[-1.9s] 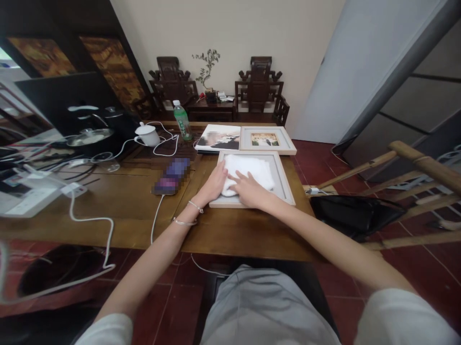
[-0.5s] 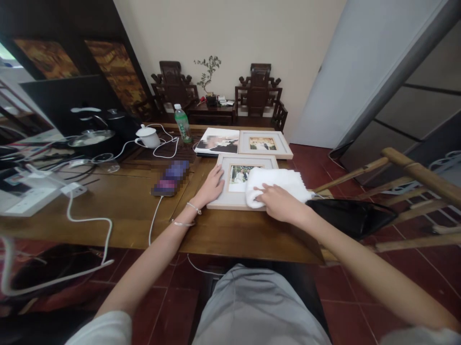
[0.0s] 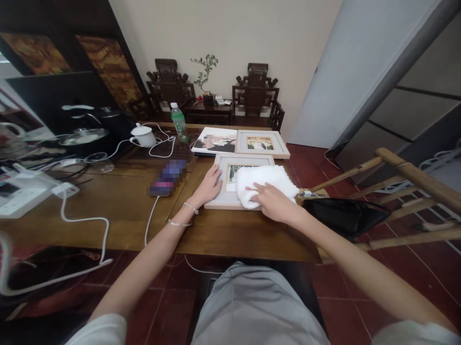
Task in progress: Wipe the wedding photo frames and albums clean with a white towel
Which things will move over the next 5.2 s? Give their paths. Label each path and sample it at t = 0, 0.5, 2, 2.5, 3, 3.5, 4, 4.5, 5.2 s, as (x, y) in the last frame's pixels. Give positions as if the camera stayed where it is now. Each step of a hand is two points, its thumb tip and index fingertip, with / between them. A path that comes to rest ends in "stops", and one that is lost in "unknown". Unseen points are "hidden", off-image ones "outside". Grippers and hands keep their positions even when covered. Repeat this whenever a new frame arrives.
folded white towel: (265, 184) (273, 165) (271, 165) (247, 154) (284, 165) (281, 171) (286, 190) (247, 188) (267, 157)
right hand: (266, 203)/(252, 205) (268, 179)/(257, 176) (266, 179)/(253, 173) (242, 168)/(233, 166) (279, 179)/(268, 178) (279, 186)/(266, 184) (282, 208)/(265, 203) (242, 207)/(227, 204) (267, 172)/(255, 167)

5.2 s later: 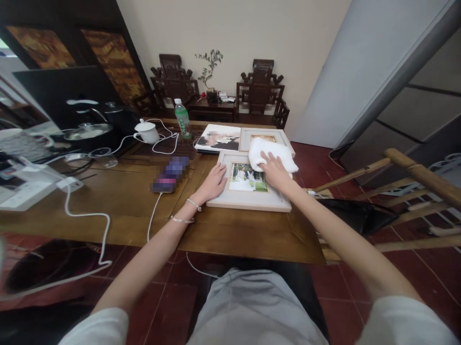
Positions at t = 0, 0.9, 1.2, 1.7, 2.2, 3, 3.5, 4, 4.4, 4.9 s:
folded white towel: (272, 155) (269, 161) (263, 155) (265, 189) (266, 154) (268, 158) (258, 185) (245, 161) (245, 181) (247, 149)
left hand: (226, 178)/(228, 169) (227, 178)/(228, 169) (227, 178)/(228, 169) (227, 178)/(228, 169) (228, 178)/(229, 168) (227, 178)/(230, 169) (228, 175)/(230, 169) (227, 169)/(227, 160) (224, 166)/(226, 157) (228, 175)/(231, 164)
right hand: (272, 171)/(259, 166) (273, 178)/(253, 171) (265, 167)/(250, 166) (264, 205)/(245, 202) (264, 169)/(251, 162) (266, 174)/(251, 165) (258, 199)/(238, 198) (238, 176)/(228, 173) (240, 197)/(227, 197) (243, 163)/(231, 156)

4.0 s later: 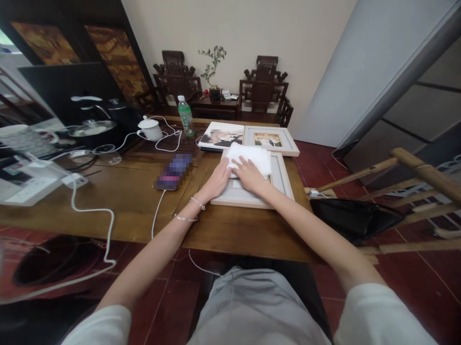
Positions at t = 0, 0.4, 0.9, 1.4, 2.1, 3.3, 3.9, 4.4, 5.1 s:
folded white towel: (249, 160) (248, 180) (250, 148) (259, 151) (296, 180) (254, 187) (269, 190) (248, 163) (277, 159)
left hand: (230, 167)/(230, 159) (228, 164)/(229, 155) (231, 173)/(234, 163) (223, 180)/(237, 173) (224, 178)/(235, 169) (223, 177)/(234, 168) (227, 174)/(234, 167) (230, 167)/(231, 159) (223, 176)/(231, 165)
right hand: (241, 175)/(231, 171) (243, 196)/(230, 196) (246, 162)/(234, 155) (256, 163)/(245, 162) (296, 195)/(276, 192) (248, 205)/(233, 200) (266, 209)/(248, 206) (241, 179)/(230, 175) (272, 176)/(260, 171)

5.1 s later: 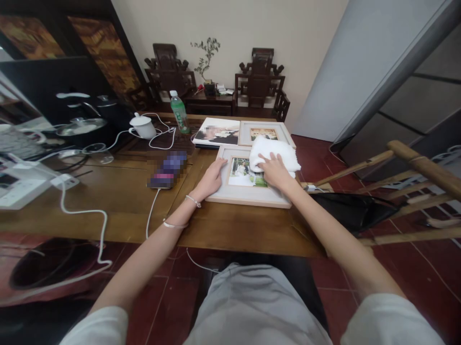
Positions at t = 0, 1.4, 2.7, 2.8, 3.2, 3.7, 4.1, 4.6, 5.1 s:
folded white towel: (274, 155) (272, 187) (273, 158) (275, 149) (270, 175) (268, 156) (266, 172) (263, 155) (260, 183)
right hand: (268, 172)/(257, 167) (269, 205)/(251, 199) (267, 174)/(255, 163) (268, 165)/(258, 154) (266, 191)/(249, 188) (263, 175)/(249, 166) (263, 188)/(245, 184) (260, 173)/(246, 165) (258, 200)/(237, 198)

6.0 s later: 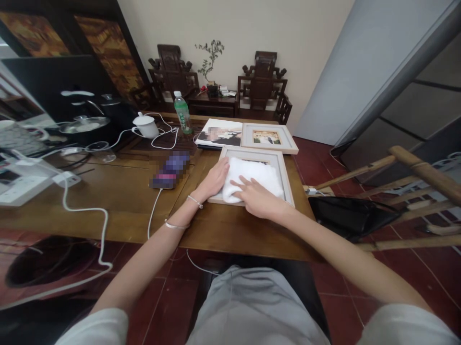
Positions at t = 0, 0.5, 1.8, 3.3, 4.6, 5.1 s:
folded white towel: (252, 179) (253, 181) (252, 147) (276, 156) (273, 192) (269, 150)
left hand: (228, 165)/(230, 159) (226, 172)/(232, 166) (226, 172)/(232, 167) (221, 174)/(232, 166) (226, 174)/(233, 166) (226, 174)/(233, 167)
right hand: (249, 197)/(233, 195) (247, 200)/(233, 196) (248, 160)/(238, 162) (268, 170)/(259, 167) (273, 208)/(252, 207) (265, 167)/(252, 157)

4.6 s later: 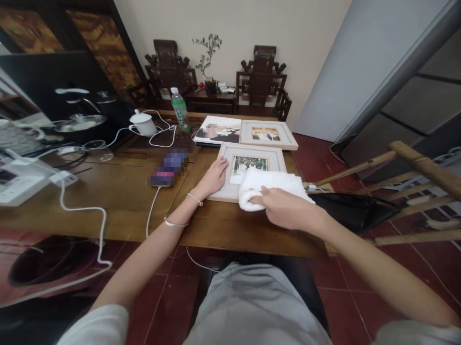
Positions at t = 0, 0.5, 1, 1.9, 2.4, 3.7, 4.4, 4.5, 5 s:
folded white towel: (272, 189) (268, 147) (263, 189) (255, 179) (247, 157) (257, 145) (297, 182) (295, 178) (286, 154)
left hand: (225, 172)/(232, 163) (225, 172)/(232, 164) (225, 171)/(231, 164) (229, 167)/(233, 164) (228, 162)/(229, 154) (227, 171)/(232, 164) (221, 173)/(231, 163) stops
right hand: (272, 205)/(252, 204) (264, 164)/(251, 155) (262, 205)/(241, 207) (256, 196)/(233, 194) (240, 173)/(226, 170) (254, 157)/(243, 158) (294, 196)/(275, 196) (292, 192)/(272, 191) (281, 168)/(268, 165)

